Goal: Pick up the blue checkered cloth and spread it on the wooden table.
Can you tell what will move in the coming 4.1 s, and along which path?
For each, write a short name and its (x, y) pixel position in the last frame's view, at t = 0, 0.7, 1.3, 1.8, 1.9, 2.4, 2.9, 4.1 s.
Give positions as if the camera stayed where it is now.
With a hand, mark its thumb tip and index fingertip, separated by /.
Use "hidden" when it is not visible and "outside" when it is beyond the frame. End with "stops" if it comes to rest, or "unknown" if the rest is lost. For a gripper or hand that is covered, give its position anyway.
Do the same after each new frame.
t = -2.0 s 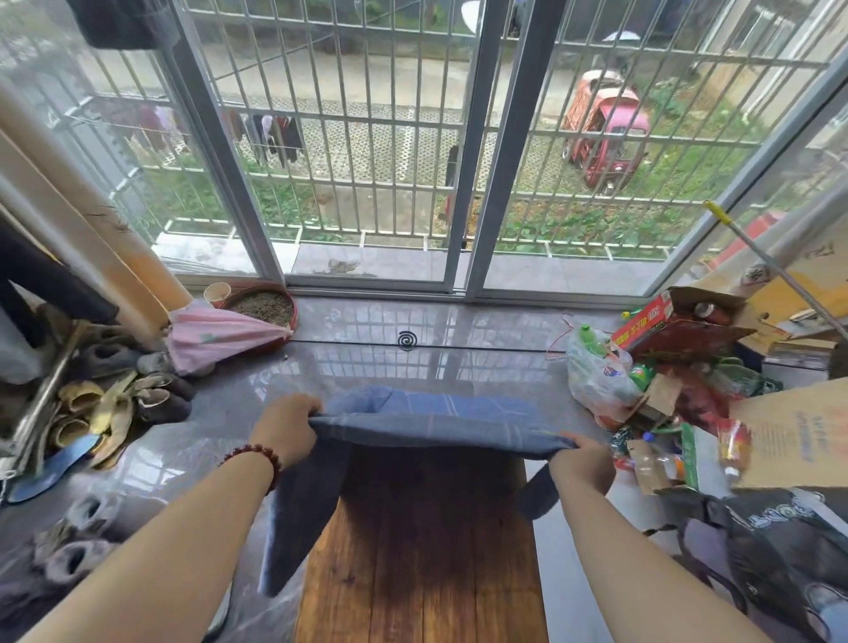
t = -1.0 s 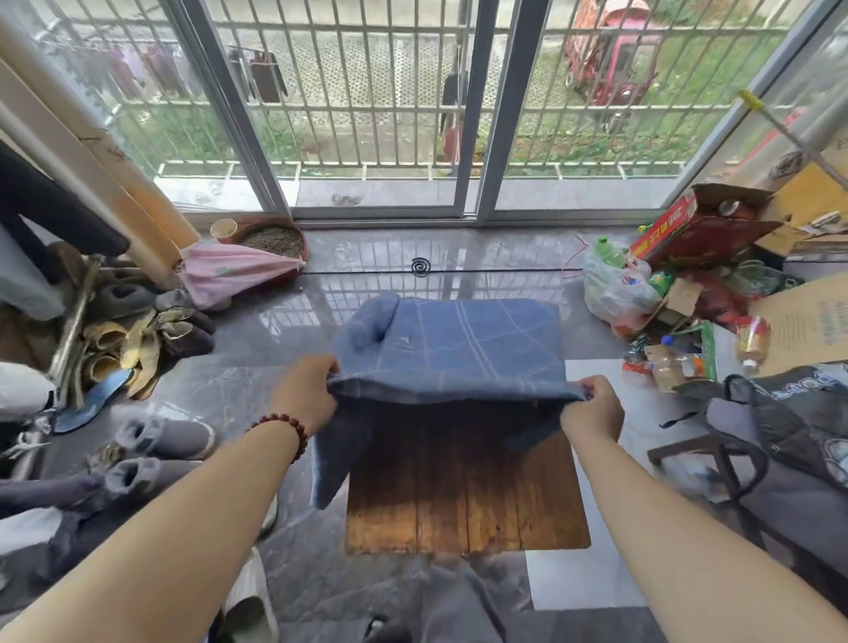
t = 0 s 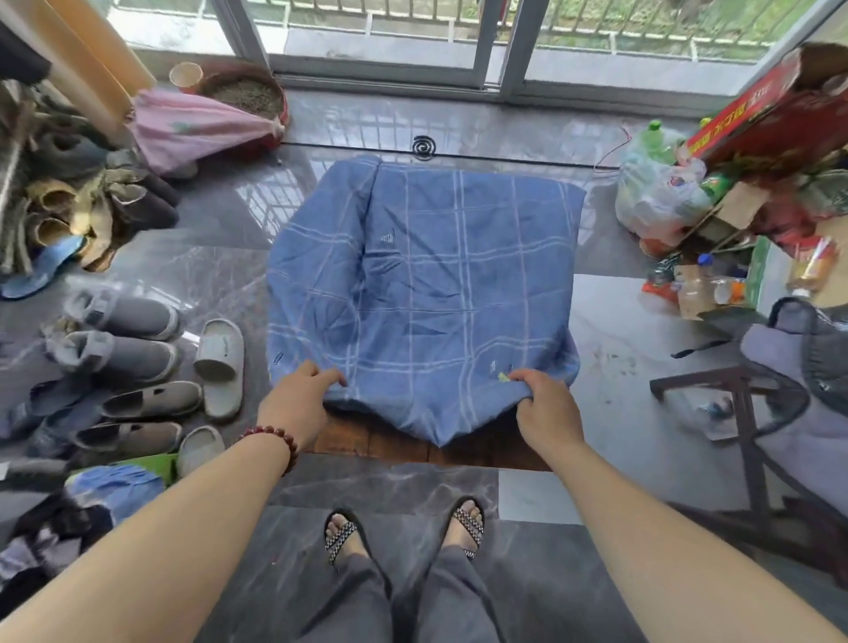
blue checkered cloth: (424, 294) (421, 304) (422, 300) (427, 299) (428, 299) (429, 302) (430, 301) (448, 309)
left hand: (313, 404)/(343, 386) (318, 441)/(325, 424) (459, 404)/(468, 397) (454, 391)/(470, 388) (455, 390)/(466, 396) (468, 412)/(471, 412) (478, 403)/(503, 367) (523, 427)/(526, 425)
right hand: (532, 398)/(511, 377) (504, 418)/(497, 411) (482, 419)/(480, 395) (516, 393)/(488, 406) (524, 383)/(493, 392) (518, 373)/(530, 348) (521, 376)/(521, 375) (570, 415)/(587, 402)

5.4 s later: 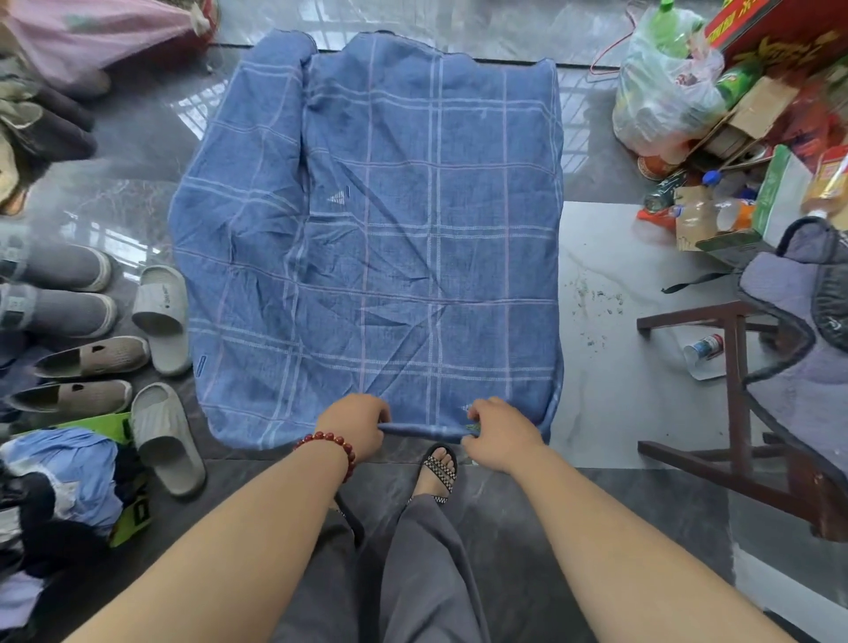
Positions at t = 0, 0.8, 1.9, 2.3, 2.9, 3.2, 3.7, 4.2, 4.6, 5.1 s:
blue checkered cloth: (375, 245) (374, 254) (351, 234) (367, 230) (383, 233) (380, 233) (366, 236) (360, 237) (352, 248) (386, 245)
left hand: (371, 422)/(386, 424) (358, 380)/(358, 375) (172, 319)/(187, 315) (188, 318)/(193, 301) (219, 310)/(205, 302) (212, 300)/(202, 317) (164, 319)/(121, 335) (100, 351)/(65, 362) (71, 360)/(52, 372) (108, 348)/(102, 348)
right hand: (466, 435)/(470, 415) (399, 395)/(394, 376) (197, 310)/(234, 291) (220, 302)/(230, 293) (271, 290)/(269, 293) (246, 288)/(260, 295) (215, 309)/(227, 312) (231, 315)/(248, 318) (209, 317)/(222, 322) (229, 315)/(243, 314)

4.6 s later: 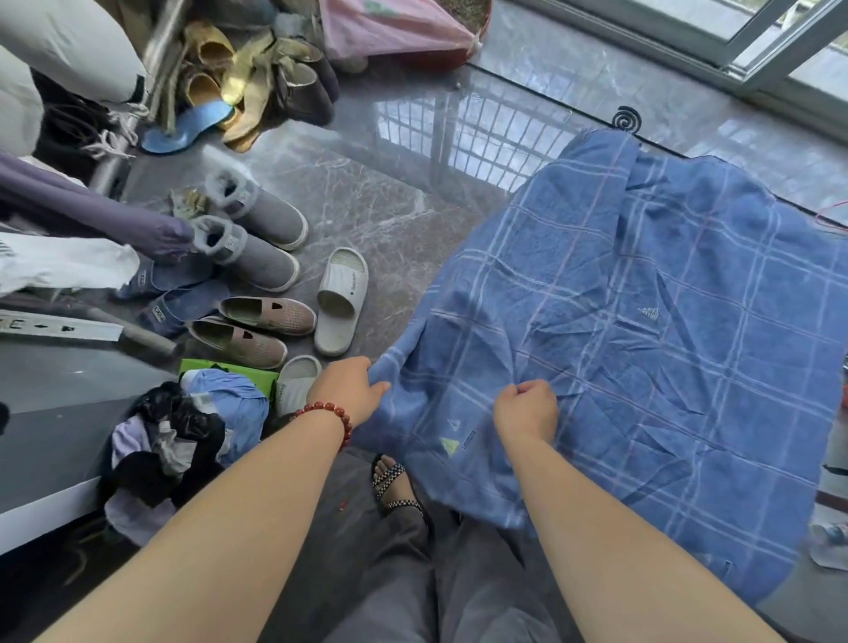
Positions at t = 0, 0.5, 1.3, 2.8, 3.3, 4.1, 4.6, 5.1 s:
blue checkered cloth: (629, 351) (654, 356) stops
left hand: (387, 377)/(367, 382) (424, 380)/(423, 380) (526, 398)/(523, 396) (838, 548)/(819, 526) (841, 431)/(820, 416) outside/(827, 352) (755, 398)/(726, 384) (809, 404)/(772, 398)
right hand: (519, 386)/(520, 391) (536, 391)/(539, 390) (595, 436)/(594, 431) outside/(842, 531) outside outside/(847, 340) (782, 360)/(763, 358) (811, 342)/(789, 337)

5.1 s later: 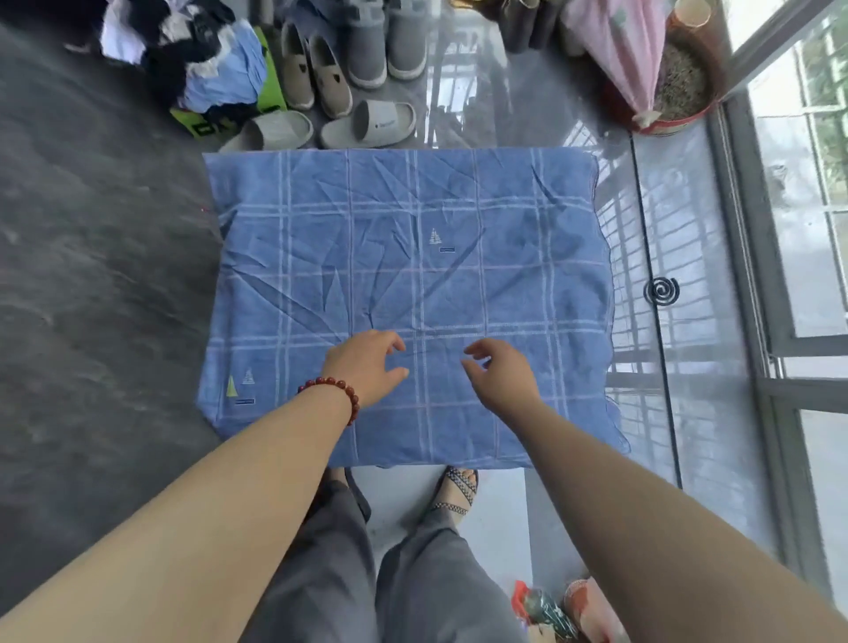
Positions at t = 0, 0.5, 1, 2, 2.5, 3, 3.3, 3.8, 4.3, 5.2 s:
blue checkered cloth: (415, 302) (415, 302) (415, 299) (404, 297) (406, 299) (406, 299) (406, 299) (406, 299) (411, 290) (429, 290)
left hand: (404, 365)/(400, 346) (382, 431)/(383, 405) (375, 434)/(374, 421) (387, 441)/(391, 428) (443, 413)/(447, 390) (503, 368)/(508, 340) (502, 316)/(505, 291) (519, 295)/(527, 262) (541, 286)/(535, 264) (567, 304)/(561, 293)
right hand: (466, 357)/(466, 351) (436, 419)/(441, 399) (444, 438)/(446, 423) (455, 445)/(456, 436) (505, 407)/(508, 394) (544, 370)/(548, 349) (556, 313)/(561, 300) (563, 281)/(571, 266) (582, 279)/(586, 293) (605, 286)/(611, 280)

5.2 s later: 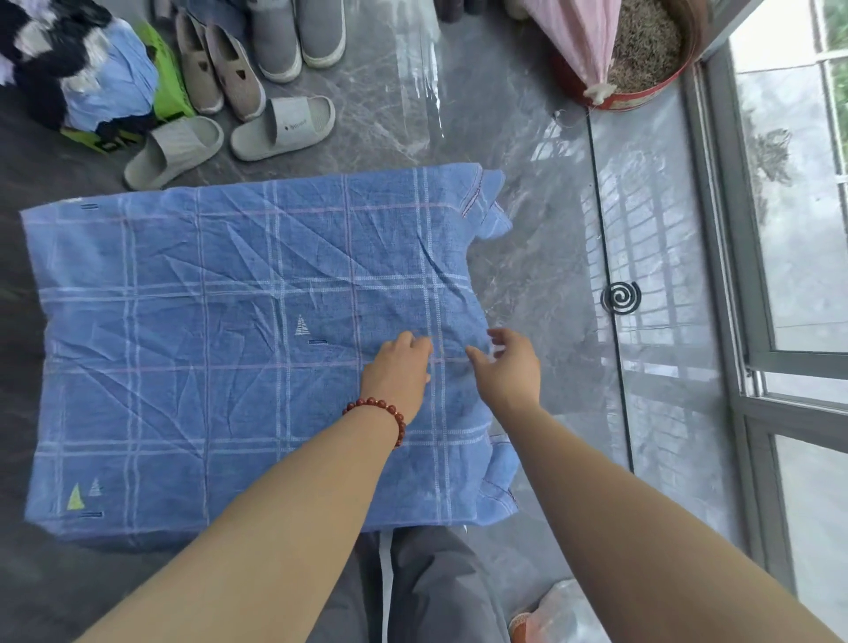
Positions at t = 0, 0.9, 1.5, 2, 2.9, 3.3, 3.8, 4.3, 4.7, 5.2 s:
blue checkered cloth: (265, 355) (255, 354) (255, 354) (255, 354) (255, 354) (255, 354) (255, 354) (236, 355) (214, 357) (196, 359)
left hand: (426, 367)/(423, 351) (192, 435)/(194, 391) (57, 481)/(68, 445) (42, 390)/(56, 361) (25, 340)/(67, 331) (21, 319)/(64, 323) (20, 325)/(65, 328) (46, 312)/(70, 320) (21, 316)/(47, 329) (15, 347)/(39, 350)
right hand: (472, 343)/(489, 330) (245, 411)/(263, 392) (80, 451)/(102, 431) (76, 391)/(94, 377) (67, 374)/(82, 352) (66, 377)/(81, 353) (19, 384)/(34, 393) (51, 440)/(70, 438) (38, 457)/(46, 444) (18, 464)/(38, 455)

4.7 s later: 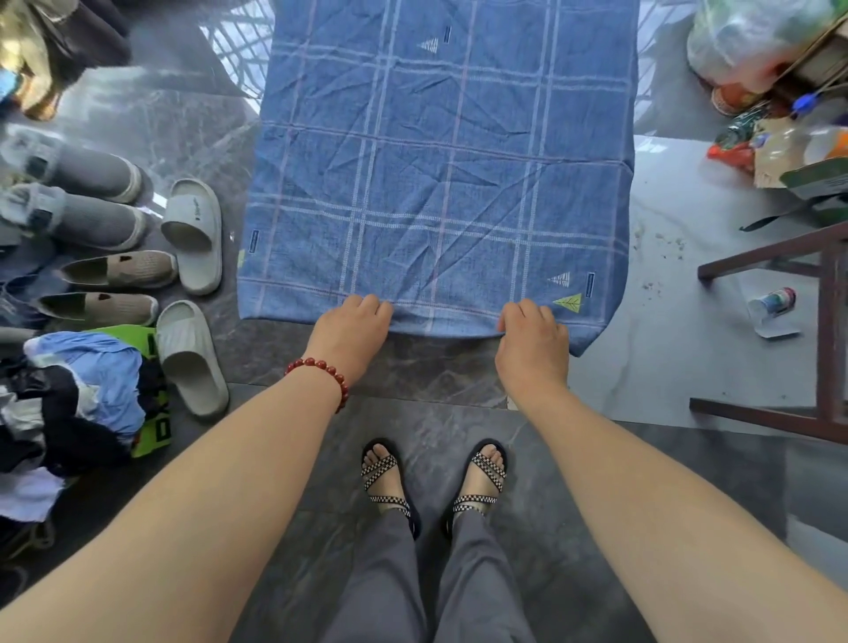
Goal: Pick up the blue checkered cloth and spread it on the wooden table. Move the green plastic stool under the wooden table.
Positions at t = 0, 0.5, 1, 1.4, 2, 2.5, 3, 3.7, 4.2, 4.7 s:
left hand: (357, 328)/(378, 309) (391, 334)/(399, 320) (405, 324)/(404, 273) (402, 267)/(379, 233) outside unknown
right hand: (517, 330)/(504, 325) (522, 343)/(515, 331) (492, 334)/(497, 295) (451, 284)/(458, 254) outside unknown

